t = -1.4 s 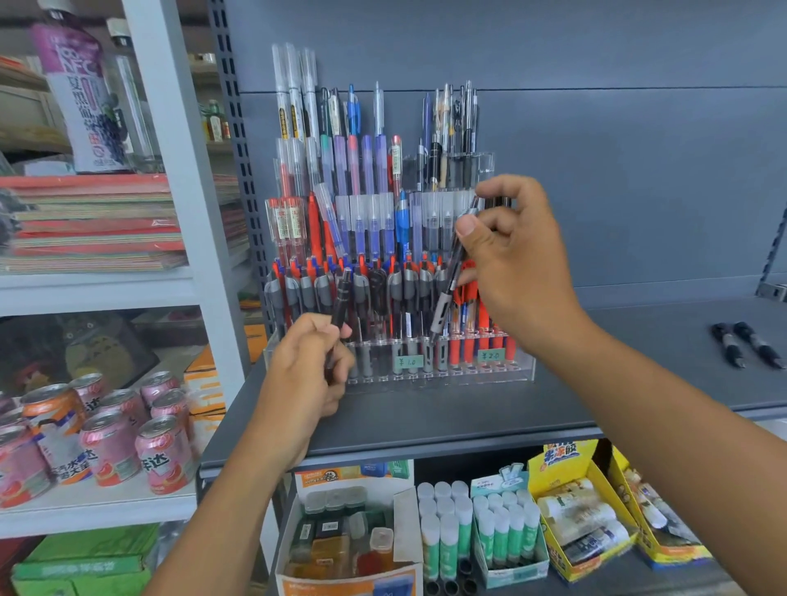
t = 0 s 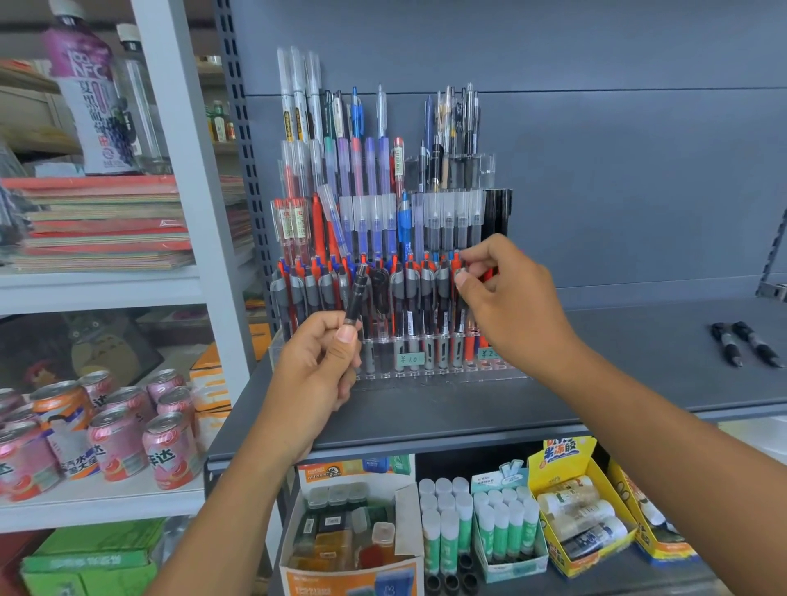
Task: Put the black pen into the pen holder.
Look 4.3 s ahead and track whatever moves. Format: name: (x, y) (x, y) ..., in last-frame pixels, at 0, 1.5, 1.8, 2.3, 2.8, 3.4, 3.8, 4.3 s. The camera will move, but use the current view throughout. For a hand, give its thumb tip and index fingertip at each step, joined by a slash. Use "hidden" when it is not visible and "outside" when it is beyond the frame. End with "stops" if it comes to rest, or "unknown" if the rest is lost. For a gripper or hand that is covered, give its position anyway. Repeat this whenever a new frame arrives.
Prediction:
black retractable pen: (354, 310) (481, 240) (477, 272) (475, 304) (478, 297) stops
left hand: (352, 327)/(362, 336) (371, 338)/(357, 353) (370, 342)/(356, 354) (367, 340)/(355, 353) (381, 341)/(365, 314) (581, 354)/(551, 315) (719, 358)/(681, 323) (783, 340)/(742, 326)
right hand: (461, 271)/(460, 262) (490, 213)/(488, 166) (483, 237)/(479, 196) (479, 273)/(468, 241) (495, 309)/(491, 276) (665, 358)/(663, 311) outside outside

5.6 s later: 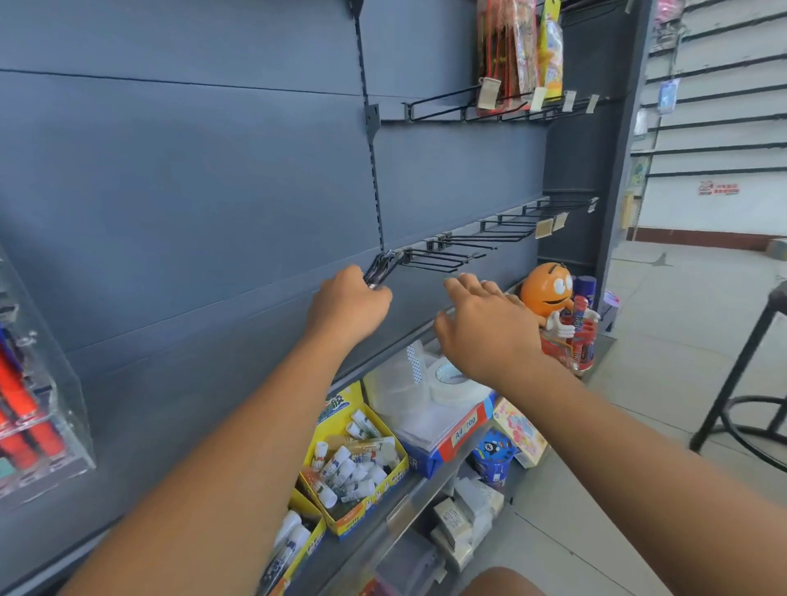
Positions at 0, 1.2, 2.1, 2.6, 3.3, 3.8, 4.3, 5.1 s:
slim black pen with clear barrel: hidden outside outside outside outside (610, 478) (335, 362) outside
thick black pen: (385, 270) (647, 555) outside outside (578, 536) (488, 427) (311, 393) outside
thick black pen: (373, 272) (639, 552) outside outside (569, 534) (481, 424) (301, 394) outside
left hand: (377, 291)/(366, 297) (644, 567)/(627, 566) outside outside (588, 549)/(576, 558) (504, 427)/(511, 453) (332, 391)/(344, 401) outside
right hand: (441, 308)/(448, 282) outside outside outside outside (564, 434)/(573, 463) (341, 357)/(349, 318) outside

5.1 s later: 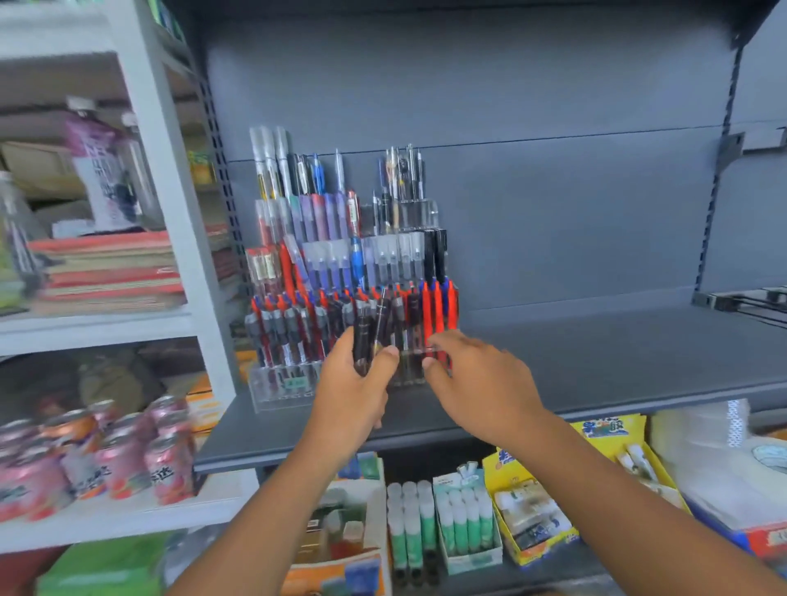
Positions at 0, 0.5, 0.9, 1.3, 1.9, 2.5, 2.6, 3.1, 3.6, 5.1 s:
slim black pen with clear barrel: (381, 324) (381, 326) (406, 314) (437, 297) (430, 303) (428, 317) (427, 319) hidden hidden hidden
thick black pen: (365, 342) (369, 341) (392, 334) (383, 333) (385, 330) (387, 325) (390, 324) (391, 325) (437, 291) hidden
thick black pen: (359, 342) (362, 341) (385, 336) (371, 336) (371, 337) (374, 334) (377, 335) (379, 338) (398, 329) (412, 312)
left hand: (390, 342)/(377, 334) (388, 350)/(385, 351) (415, 333)/(408, 348) (391, 350)/(385, 316) (394, 329)/(388, 322) (397, 329)/(405, 336) (398, 329)/(406, 339) (402, 332)/(409, 344) (384, 338)/(405, 353) (411, 341)/(411, 335)
right hand: (429, 350)/(426, 336) (405, 330)/(396, 329) (405, 305)/(402, 316) (453, 259)/(451, 247) (427, 280)/(426, 259) (426, 302)/(421, 277) (427, 299)/(419, 275) (392, 305)/(390, 308) (444, 259)/(445, 229) (412, 294)/(407, 293)

